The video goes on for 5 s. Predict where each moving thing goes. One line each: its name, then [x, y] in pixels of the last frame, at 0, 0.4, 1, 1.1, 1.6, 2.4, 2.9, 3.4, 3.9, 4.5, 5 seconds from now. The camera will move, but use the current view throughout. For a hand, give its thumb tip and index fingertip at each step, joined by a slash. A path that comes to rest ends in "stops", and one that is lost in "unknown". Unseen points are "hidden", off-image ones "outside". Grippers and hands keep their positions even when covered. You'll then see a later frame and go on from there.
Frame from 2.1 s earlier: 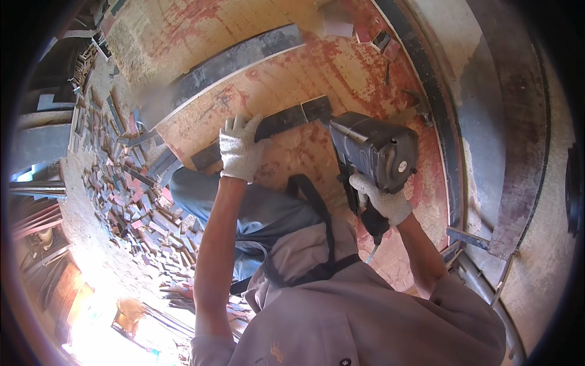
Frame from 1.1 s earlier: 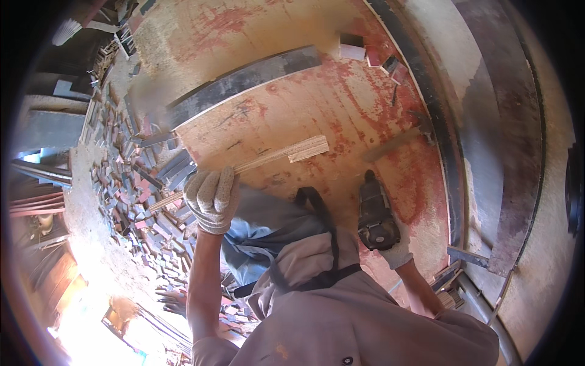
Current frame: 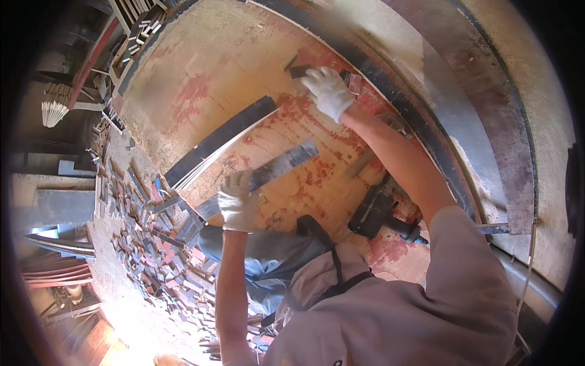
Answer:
black pneumatic nail gun: [378, 210] [378, 210] [374, 212] [374, 214] [385, 213] [358, 193] [351, 187] [358, 218] [352, 217] stops
mottled gray plywood strip: [258, 178] [260, 192] [262, 190] [262, 189] [263, 189] [261, 192] [261, 193] [218, 212] hidden hidden hidden
long black plywood strip: [218, 138] [218, 138] [218, 138] [218, 138] [218, 138] [218, 138] [218, 138] [218, 138] [217, 139] [265, 186] [258, 191]
small pale pink wood block: [299, 144] [299, 167] [306, 164] [307, 164] [307, 164] [307, 163] [303, 164] [242, 180] hidden hidden hidden
small red wood block: [355, 83] [355, 83] [355, 83] [355, 83] [355, 83] [355, 83] [355, 83] [355, 83] [355, 83] [356, 83] [310, 162]
left hand: [255, 192]/[248, 170] [284, 189]/[268, 164] [303, 177]/[295, 160] [304, 177]/[296, 160] [304, 177]/[294, 163] [303, 173]/[310, 157] [298, 182]/[287, 158] [230, 215]/[207, 199] [220, 156]/[208, 134] [270, 199]/[256, 177] [304, 182]/[292, 157]
right hand: [309, 90]/[306, 82] [315, 164]/[305, 157] [384, 232]/[399, 201] [381, 231]/[397, 199] [371, 236]/[368, 220] [346, 227]/[345, 219] [346, 214]/[345, 203] [365, 228]/[370, 200] [362, 237]/[366, 202] [350, 92]/[362, 90] [331, 173]/[329, 161]

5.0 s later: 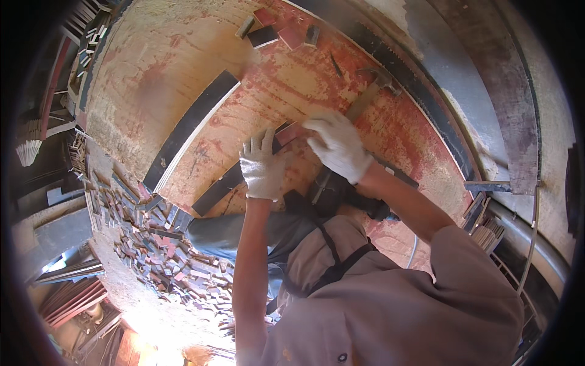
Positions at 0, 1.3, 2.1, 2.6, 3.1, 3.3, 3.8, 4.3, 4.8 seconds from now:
black pneumatic nail gun: [338, 190] [357, 160] [344, 155] [358, 186] [358, 193] [371, 187] stops
long black plywood strip: [186, 126] [186, 126] [186, 126] [186, 126] [187, 126] [199, 134] [238, 165] stops
small dark worn wood block: [312, 36] [312, 36] [312, 36] [312, 36] [312, 36] [312, 36] [312, 36] [309, 99] [274, 133]
left hand: [289, 153]/[271, 128] [283, 150]/[273, 135] [287, 150]/[276, 132] [262, 172]/[248, 154] [197, 144]/[173, 124] [210, 148]/[193, 127] [315, 62]/[304, 40] [306, 111]/[305, 90] [276, 145]/[267, 129]
right hand: [318, 141]/[313, 128] [345, 201]/[338, 187] [334, 185]/[334, 182] [363, 209]/[363, 179] [359, 219]/[362, 184] [363, 214]/[369, 186] [362, 218]/[367, 183] [364, 221]/[368, 182] [363, 224]/[360, 188]

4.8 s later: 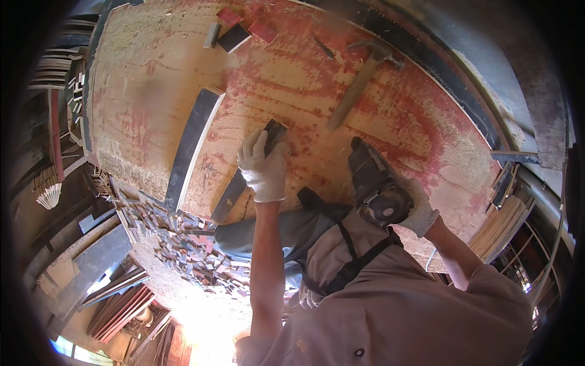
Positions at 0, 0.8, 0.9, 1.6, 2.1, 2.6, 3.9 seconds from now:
black pneumatic nail gun: [377, 185] [378, 187] [378, 187] [379, 186] [374, 180] [358, 153] [376, 151]
left hand: [279, 144]/[265, 131] [280, 152]/[264, 138] [281, 152]/[266, 138] [278, 151]/[266, 137] [278, 150]/[268, 136] [283, 149]/[272, 135] [261, 175]/[237, 159]
right hand: [377, 220]/[373, 178] [382, 209]/[375, 181] [379, 211]/[375, 181] [377, 215]/[379, 178] [371, 214]/[373, 175] [362, 205]/[355, 174] [371, 188]/[366, 165]

